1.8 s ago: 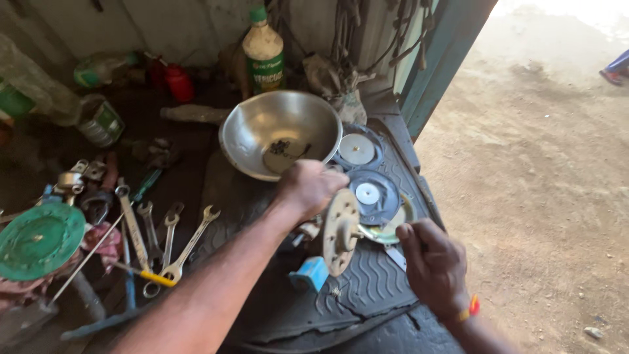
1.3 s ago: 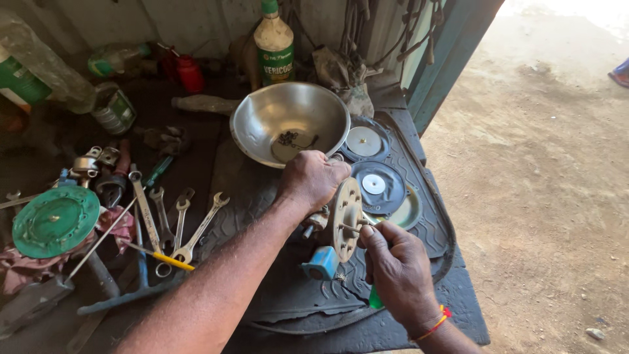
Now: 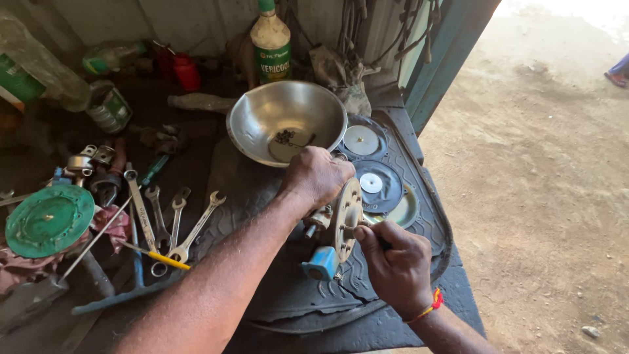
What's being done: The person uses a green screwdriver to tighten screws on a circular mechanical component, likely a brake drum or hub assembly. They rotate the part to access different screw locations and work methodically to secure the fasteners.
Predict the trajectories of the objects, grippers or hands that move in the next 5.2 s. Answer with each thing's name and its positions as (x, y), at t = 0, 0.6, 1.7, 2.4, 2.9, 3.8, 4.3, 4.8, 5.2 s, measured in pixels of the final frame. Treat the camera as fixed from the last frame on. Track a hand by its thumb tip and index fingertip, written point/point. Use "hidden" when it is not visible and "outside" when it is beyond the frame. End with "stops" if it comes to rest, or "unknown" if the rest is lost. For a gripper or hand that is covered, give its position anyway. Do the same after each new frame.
green-handled screwdriver: hidden (384, 291) (387, 291) (391, 299) (377, 307) (381, 325) (386, 270) (379, 301) (375, 276)
metal hex key: (349, 229) (357, 227) (356, 228) (364, 240) (355, 246) (353, 256) (353, 253) (353, 238) (344, 237)
left hand: (346, 167)/(334, 177) (351, 166)/(337, 173) (352, 165)/(338, 174) (343, 161)/(326, 171) (341, 163)/(325, 172) (349, 174)/(335, 183) (335, 170)/(325, 177) (334, 167)/(321, 178) (339, 169)/(325, 178)
right hand: (359, 226)/(366, 240) (370, 221)/(364, 236) (372, 222)/(366, 234) (380, 235)/(373, 249) (370, 243)/(365, 261) (365, 250)/(364, 266) (363, 253)/(369, 255) (369, 238)/(365, 254) (358, 238)/(359, 249)

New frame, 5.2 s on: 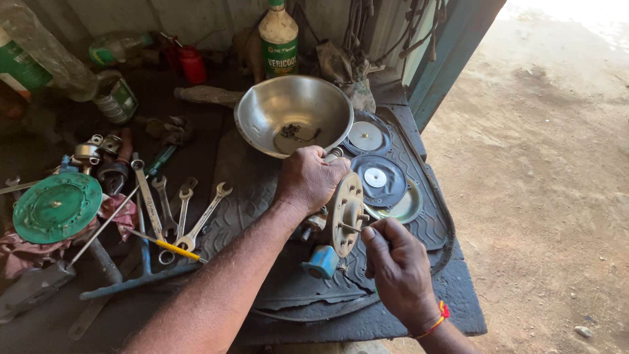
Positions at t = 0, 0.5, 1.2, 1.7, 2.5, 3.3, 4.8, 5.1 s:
round metal housing with blue block: (337, 218) (335, 217) (338, 224) (343, 213) (342, 203) (339, 228) (330, 227) (325, 224)
green-handled screwdriver: (381, 266) (376, 235) (381, 231) (384, 229) (377, 261) hidden (386, 249) (379, 253)
metal hex key: (351, 228) (343, 225) (347, 234) (348, 214) (350, 202) (353, 204) (361, 204) (350, 202)
left hand: (346, 162)/(331, 171) (344, 160)/(329, 168) (346, 162)/(334, 166) (356, 160)/(344, 172) (339, 151)/(330, 138) (357, 210)/(343, 179) (345, 213)/(335, 186) (338, 212)/(330, 179)
right hand: (365, 229)/(366, 240) (352, 223)/(359, 222) (358, 230)/(360, 234) (357, 212)/(373, 226) (369, 198)/(362, 212) (368, 197)/(361, 215) (384, 232)/(375, 205) (377, 234)/(365, 223)

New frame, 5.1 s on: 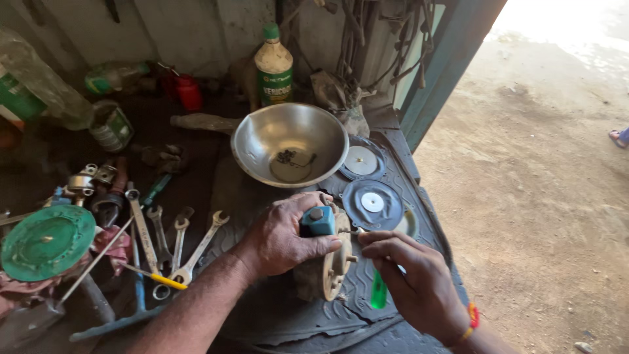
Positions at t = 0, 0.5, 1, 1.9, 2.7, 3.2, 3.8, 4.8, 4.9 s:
round metal housing with blue block: (324, 256) (332, 260) (338, 254) (336, 260) (337, 259) (336, 258) (332, 255) (321, 258) (321, 256)
green-handled screwdriver: (379, 284) (382, 277) (366, 285) (421, 274) (407, 281) (389, 274) (379, 285) (365, 296) (365, 291)
metal hex key: (349, 232) (369, 234) (363, 229) (370, 233) (374, 236) (371, 235) (363, 234) (344, 231) (345, 229)
left hand: (337, 243)/(328, 209) (345, 242)/(333, 213) (349, 241)/(335, 203) (350, 240)/(332, 216) (354, 243)/(335, 217) (352, 241)/(334, 215) (348, 242)/(332, 215) (330, 241)/(319, 206) (330, 239)/(319, 205)
right hand: (377, 264)/(364, 254) (383, 293)/(379, 288) (377, 294)/(357, 270) (418, 286)/(438, 293) (406, 286)/(418, 294) (364, 290)/(375, 264) (375, 256)/(375, 245) (335, 285)/(351, 279) (335, 283)/(345, 276)

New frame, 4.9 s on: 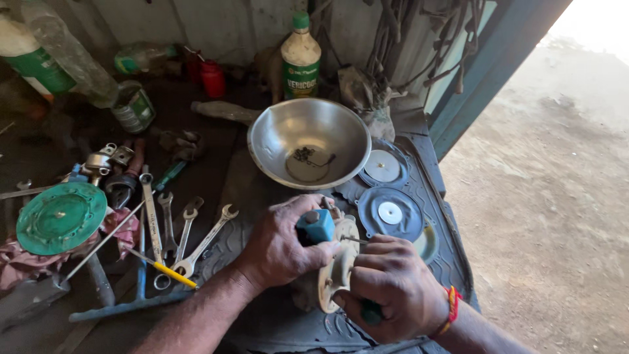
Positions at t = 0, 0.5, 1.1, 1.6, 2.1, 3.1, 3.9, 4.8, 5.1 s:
round metal housing with blue block: (327, 265) (330, 266) (344, 270) (335, 265) (340, 267) (345, 268) (341, 261) (338, 265) (336, 263)
green-handled screwdriver: (371, 311) (376, 307) (394, 303) (394, 269) (397, 272) hidden (385, 281) (398, 281) (398, 276)
metal hex key: (355, 240) (367, 246) (376, 252) (361, 246) (369, 251) (373, 253) (368, 248) (363, 255) (367, 244)
left hand: (339, 249)/(330, 211) (344, 251)/(332, 210) (361, 261)/(350, 223) (343, 257)/(340, 213) (351, 256)/(349, 216) (357, 256)/(349, 228) (351, 252)/(349, 211) (346, 262)/(341, 230) (354, 255)/(347, 212)
right hand: (338, 297)/(350, 292) (342, 293)/(365, 264) (399, 254)/(382, 261) (377, 250)/(379, 254) (376, 260)/(381, 258) (397, 246)/(386, 273) (393, 247)/(377, 251) (382, 254)/(378, 266) (388, 240)/(378, 259)

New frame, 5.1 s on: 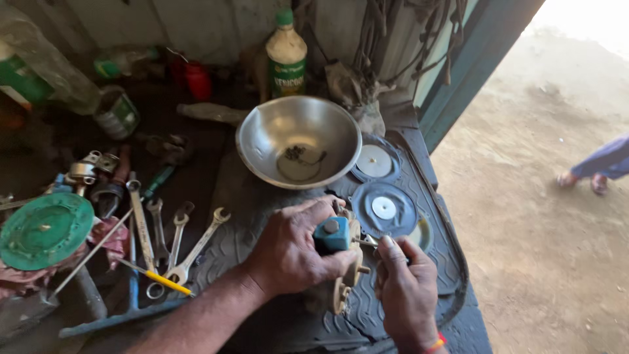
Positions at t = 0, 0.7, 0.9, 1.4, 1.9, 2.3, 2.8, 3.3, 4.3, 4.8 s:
round metal housing with blue block: (335, 265) (297, 262) (298, 263) (295, 262) (286, 259) stops
green-handled screwdriver: (398, 274) (397, 263) (390, 263) (334, 219) (319, 221) (327, 219) hidden hidden (312, 215) (356, 253)
metal hex key: (366, 243) (375, 245) (377, 242) (303, 224) (293, 223) (297, 223) (295, 228) (289, 225) (292, 217) (301, 221)
left hand: (353, 256)/(344, 213) (265, 254)/(263, 222) (267, 259)/(258, 220) (268, 263)/(261, 221) (264, 262)/(259, 218) (266, 257)/(258, 215) (268, 260)/(260, 217) (266, 259)/(262, 220) (260, 255)/(259, 220) (282, 231)/(287, 211)
right hand: (386, 238)/(377, 258) (378, 255)/(379, 265) (369, 260)/(376, 263) (313, 223)/(320, 222) (301, 221)/(309, 221) (305, 222)/(315, 222) (303, 233)/(313, 227) (296, 219)/(307, 213) (300, 228)/(301, 193) (342, 257)/(344, 235)

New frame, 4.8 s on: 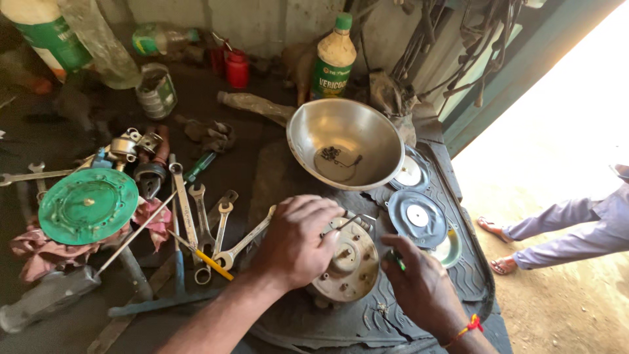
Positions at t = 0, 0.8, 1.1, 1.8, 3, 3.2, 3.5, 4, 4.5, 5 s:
green-handled screwdriver: (397, 259) (396, 227) (393, 224) (369, 231) (362, 242) (375, 235) (414, 251) (401, 287) stops
metal hex key: (348, 222) (354, 219) (351, 219) (348, 221) (346, 222) (347, 220) (363, 222) (371, 201) (376, 218) (379, 230)
left hand: (334, 231)/(339, 211) (346, 229)/(344, 223) (346, 229)/(344, 224) (346, 229)/(344, 224) (346, 232)/(348, 223) (357, 227)/(355, 218) (357, 225)/(359, 216) (364, 219)/(360, 218) (371, 229)/(365, 227) (373, 232)/(362, 230)
right hand: (383, 262)/(384, 240) (387, 233)/(383, 214) (381, 228)/(376, 211) (382, 231)/(383, 211) (336, 243)/(342, 227) (369, 231)/(374, 216) (410, 252)/(412, 241) (396, 291)/(400, 279) (393, 289)/(398, 277) (393, 286)/(397, 275)

